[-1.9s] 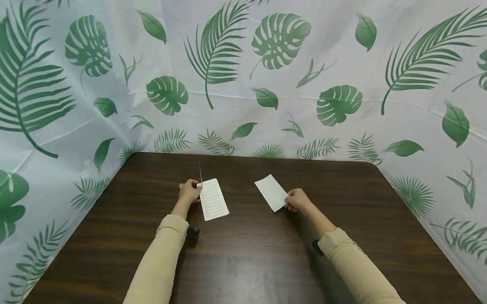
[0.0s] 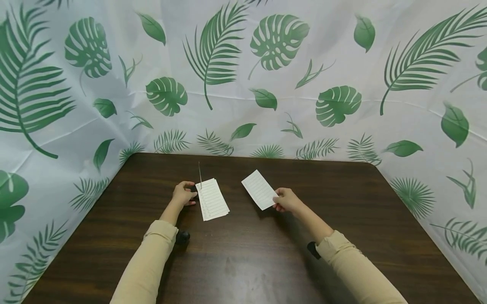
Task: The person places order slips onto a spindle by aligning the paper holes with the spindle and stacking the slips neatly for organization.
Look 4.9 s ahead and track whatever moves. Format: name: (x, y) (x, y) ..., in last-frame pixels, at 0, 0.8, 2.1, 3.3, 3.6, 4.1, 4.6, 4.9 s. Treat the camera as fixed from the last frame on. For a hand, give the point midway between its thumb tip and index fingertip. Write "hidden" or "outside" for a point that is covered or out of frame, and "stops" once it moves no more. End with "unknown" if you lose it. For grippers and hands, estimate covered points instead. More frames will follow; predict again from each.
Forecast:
white lined order slip: (259, 189) (261, 183) (237, 187) (226, 183) (223, 181) (218, 174) (212, 174) (211, 173)
left hand: (204, 189) (200, 181) (236, 180) (220, 173) (217, 168) (213, 162) (208, 160) (205, 159)
right hand: (280, 198) (281, 193) (260, 199) (249, 201) (247, 199) (240, 191) (234, 191) (232, 190)

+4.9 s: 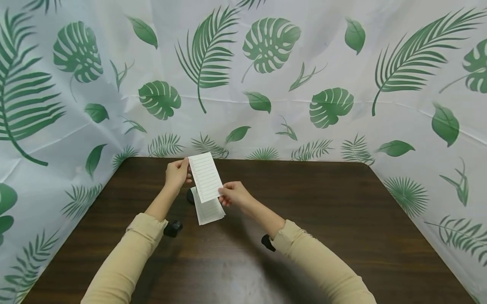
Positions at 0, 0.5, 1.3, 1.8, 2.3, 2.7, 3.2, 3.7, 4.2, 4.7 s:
white lined order slip: (205, 177) (205, 175) (203, 177) (203, 178) (205, 185) (206, 189) (206, 195) (207, 199) stops
left hand: (199, 162) (201, 161) (200, 163) (201, 165) (201, 172) (202, 178) (203, 183) (203, 188) (203, 190) (200, 187)
right hand: (227, 193) (225, 191) (224, 194) (224, 196) (226, 201) (227, 206) (227, 211) (229, 214) (230, 216) (233, 207)

